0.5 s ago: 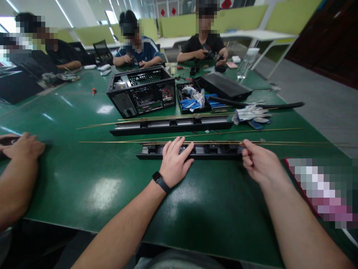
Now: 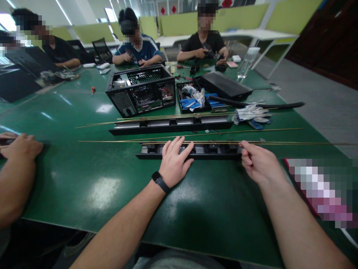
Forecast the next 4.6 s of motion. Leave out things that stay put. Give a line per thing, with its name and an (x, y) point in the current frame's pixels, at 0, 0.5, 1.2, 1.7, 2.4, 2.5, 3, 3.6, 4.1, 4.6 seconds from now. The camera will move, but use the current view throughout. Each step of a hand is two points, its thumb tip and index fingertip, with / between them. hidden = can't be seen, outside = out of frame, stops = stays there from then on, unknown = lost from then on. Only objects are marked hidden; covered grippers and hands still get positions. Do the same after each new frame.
long thin brass rod: (242, 143) (243, 143) (244, 143) (246, 143) (247, 143) (248, 143) (250, 143) (251, 143) stops

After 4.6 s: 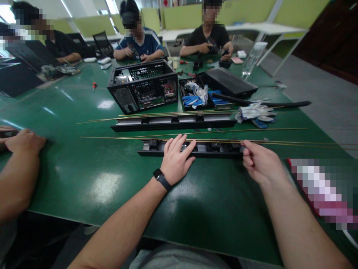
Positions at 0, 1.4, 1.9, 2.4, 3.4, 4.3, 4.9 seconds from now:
long thin brass rod: (257, 142) (259, 142) (261, 142) (261, 142) (258, 142) (247, 142) (239, 142)
right hand: (237, 137)/(244, 143) (239, 135)/(246, 144) (243, 135)/(250, 144) (243, 137)/(248, 144) (243, 135)/(250, 144) (248, 135)/(254, 143) (251, 135)/(256, 143)

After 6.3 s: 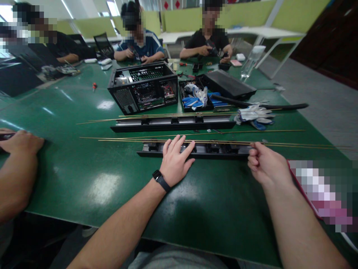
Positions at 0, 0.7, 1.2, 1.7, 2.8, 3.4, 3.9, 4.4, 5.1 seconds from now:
long thin brass rod: (219, 143) (208, 142) (201, 143) (193, 143) (179, 143) (172, 143) hidden hidden (156, 142)
right hand: (247, 138)/(252, 145) (240, 138)/(245, 145) (242, 138)/(247, 145) (244, 137)/(249, 145) (238, 137)/(243, 145) (241, 139)/(244, 144) unknown

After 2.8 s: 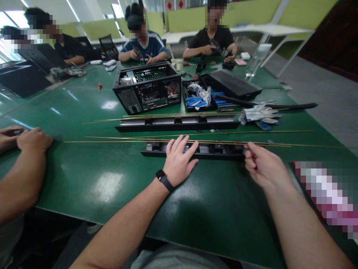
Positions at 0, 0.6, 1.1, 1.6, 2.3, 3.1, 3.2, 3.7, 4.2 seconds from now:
long thin brass rod: (182, 143) (175, 143) hidden hidden (160, 142) (157, 141) (159, 141) stops

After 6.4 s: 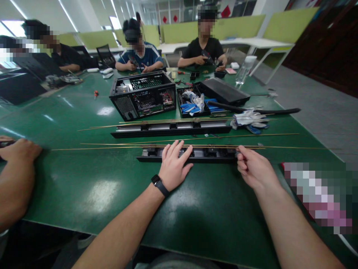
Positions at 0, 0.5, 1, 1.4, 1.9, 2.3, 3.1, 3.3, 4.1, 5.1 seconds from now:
right hand: (233, 141)/(240, 149) (234, 142)/(241, 148) (252, 138)/(253, 148) (233, 141)/(240, 149) (235, 143)/(240, 149) (234, 142)/(240, 149) (248, 138)/(252, 149) (261, 141)/(259, 148) (231, 141)/(240, 149) (232, 142)/(239, 149)

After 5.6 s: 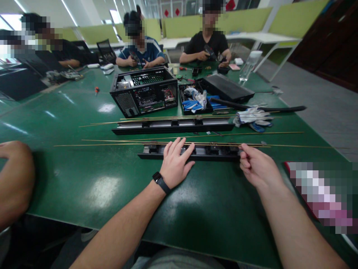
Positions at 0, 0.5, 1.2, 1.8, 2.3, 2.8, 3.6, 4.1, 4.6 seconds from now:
right hand: (235, 140)/(243, 147) (248, 138)/(250, 146) (236, 138)/(242, 146) (234, 141)/(241, 147) (234, 140)/(241, 147) (235, 140)/(241, 146) (235, 140)/(242, 147) (244, 139)/(248, 147) (248, 137)/(250, 146)

